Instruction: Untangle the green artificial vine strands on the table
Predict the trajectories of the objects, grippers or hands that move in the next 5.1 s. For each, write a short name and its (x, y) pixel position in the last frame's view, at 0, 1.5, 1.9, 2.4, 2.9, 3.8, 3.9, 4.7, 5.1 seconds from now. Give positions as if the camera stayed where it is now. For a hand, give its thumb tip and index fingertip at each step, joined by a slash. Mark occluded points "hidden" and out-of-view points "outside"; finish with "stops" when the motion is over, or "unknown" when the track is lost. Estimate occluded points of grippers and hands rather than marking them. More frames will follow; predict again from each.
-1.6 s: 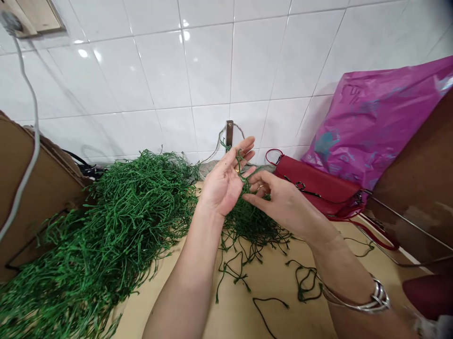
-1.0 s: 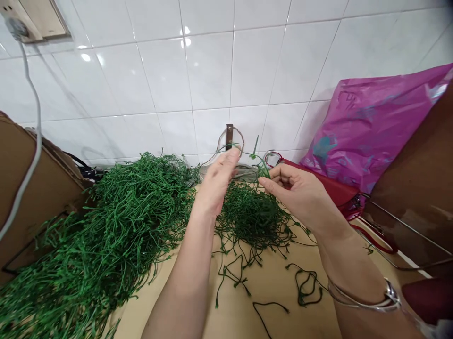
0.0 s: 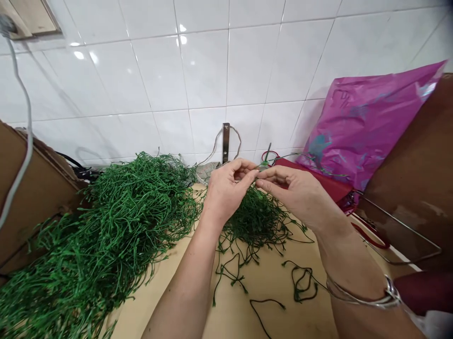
green artificial vine sprig: (268, 165) (270, 170) (262, 173) (271, 159) (266, 171) (278, 174) (277, 173) (269, 176) (273, 173)
left hand: (256, 172)/(256, 173) (257, 178)/(247, 187) (251, 176)/(246, 183) (251, 183)/(249, 189) (253, 181)/(250, 188) (256, 176)/(254, 176) (254, 176)/(253, 176) (249, 180)/(254, 180) (250, 180)/(251, 187)
right hand: (255, 179)/(255, 180) (287, 169)/(286, 170) (257, 172)/(254, 179) (259, 183)/(257, 180) (253, 177)/(259, 174) (261, 176)/(260, 180) (257, 180)/(259, 183) (252, 181)/(254, 184) (253, 179)/(254, 182)

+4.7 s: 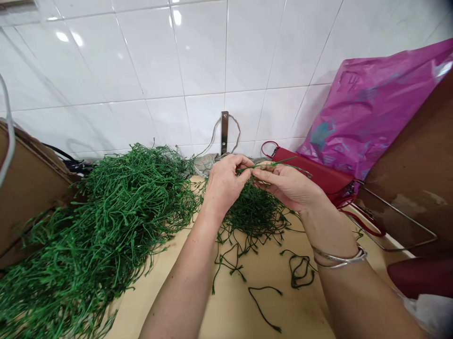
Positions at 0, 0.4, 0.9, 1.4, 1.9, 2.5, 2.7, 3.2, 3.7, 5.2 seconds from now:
green artificial vine sprig: (269, 166) (273, 163) (277, 152) (264, 159) (267, 160) (266, 162) (243, 147) (253, 144) (276, 157) (268, 152)
left hand: (248, 171)/(253, 170) (249, 170)/(250, 178) (251, 164)/(249, 172) (254, 168)/(247, 177) (252, 170)/(248, 179) (260, 172)/(251, 169) (237, 160)/(245, 160) (250, 156)/(264, 154) (261, 167)/(256, 171) (253, 159)/(245, 158)
right hand: (251, 171)/(253, 174) (252, 169)/(252, 173) (274, 162)/(275, 163) (253, 168)/(253, 168) (255, 167)/(251, 167) (267, 179)/(265, 183) (270, 171)/(268, 176) (244, 175)/(245, 174) (255, 168)/(260, 167) (249, 166)/(256, 170)

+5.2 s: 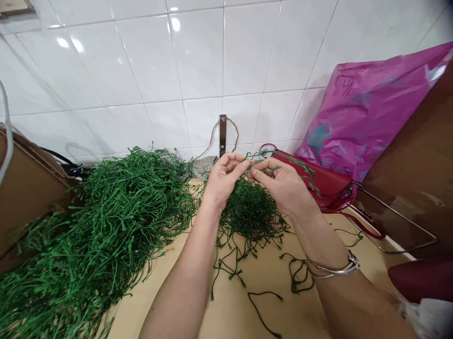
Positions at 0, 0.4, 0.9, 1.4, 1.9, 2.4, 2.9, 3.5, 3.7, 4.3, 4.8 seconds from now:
green artificial vine sprig: (265, 155) (266, 156) (260, 151) (267, 158) (266, 149) (265, 142) (267, 149) (237, 172) (230, 168) (232, 151) (255, 174)
left hand: (251, 163)/(243, 162) (253, 163)/(245, 160) (250, 162)/(241, 161) (255, 163)/(245, 163) (259, 162)/(249, 164) (257, 158)/(248, 161) (256, 160)/(247, 162) (248, 159)/(244, 170) (237, 155)/(236, 164) (241, 149)/(245, 154) (254, 179)/(251, 178)
right hand: (247, 169)/(254, 173) (246, 168)/(253, 172) (258, 161)/(256, 159) (245, 170)/(249, 172) (250, 163)/(250, 169) (267, 157)/(267, 157) (242, 168)/(243, 172) (258, 184)/(260, 200) (256, 180)/(258, 193) (237, 180)/(239, 182) (257, 175)/(255, 177)

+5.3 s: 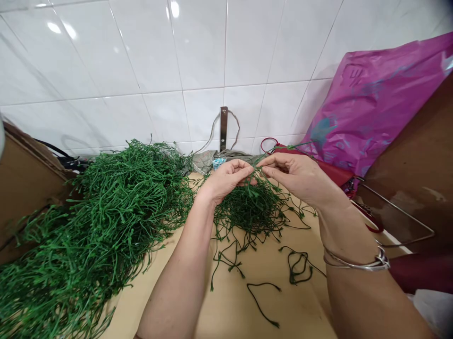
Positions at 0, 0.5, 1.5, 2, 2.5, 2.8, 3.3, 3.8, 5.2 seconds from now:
green artificial vine sprig: (258, 171) (270, 156) (273, 164) (269, 161) (262, 164) (255, 161) (263, 162) (251, 168) (235, 145)
left hand: (257, 168)/(251, 172) (257, 170)/(252, 176) (251, 171)/(248, 175) (246, 169)/(244, 172) (257, 163)/(257, 174) (248, 171)/(250, 168) (249, 174)/(250, 167) (252, 177)/(249, 170) (246, 156)/(239, 160)
right hand: (264, 170)/(259, 173) (274, 163)/(268, 166) (255, 174)/(256, 174) (255, 172)/(259, 179) (259, 177)/(255, 178) (268, 167)/(254, 160) (253, 172)/(252, 175) (253, 171)/(250, 176) (247, 163)/(245, 171)

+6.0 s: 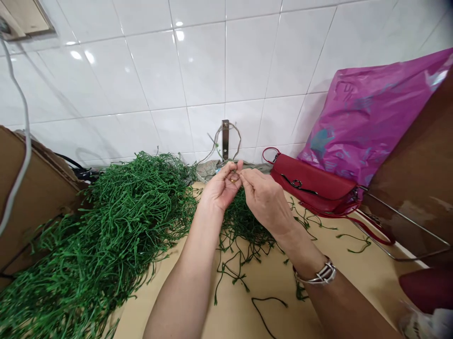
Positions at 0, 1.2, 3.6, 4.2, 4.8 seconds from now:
green artificial vine sprig: (224, 157) (184, 155) hidden hidden hidden
left hand: (231, 165)/(230, 167) (196, 153)/(192, 161) (269, 202)/(265, 193) (139, 198)/(145, 195) (215, 176)/(214, 176)
right hand: (245, 175)/(239, 186) (236, 201)/(238, 216) unknown

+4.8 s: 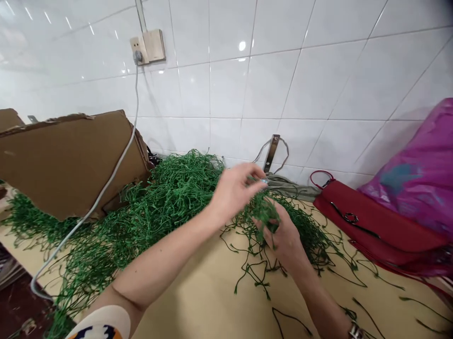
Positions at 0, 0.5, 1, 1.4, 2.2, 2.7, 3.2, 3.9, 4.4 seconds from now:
tangled bunch of green vine strands: (263, 209) (352, 206) (292, 215) (288, 215) (279, 214) (283, 217) (290, 218) (307, 202) (286, 202)
left hand: (266, 181)/(265, 181) (228, 208)/(233, 191) (289, 188)/(287, 191) (276, 207)/(281, 194) (280, 198)/(273, 198) (260, 196)/(250, 182) (273, 212)/(269, 212) (275, 209)/(271, 209) (271, 193)/(268, 199)
right hand: (258, 218)/(259, 204) (333, 196)/(320, 204) (301, 216)/(291, 219) (337, 223)/(317, 208) (294, 210)/(289, 209) (299, 219)/(294, 217) (317, 197)/(306, 201) (306, 201)/(315, 205) (303, 215)/(303, 188)

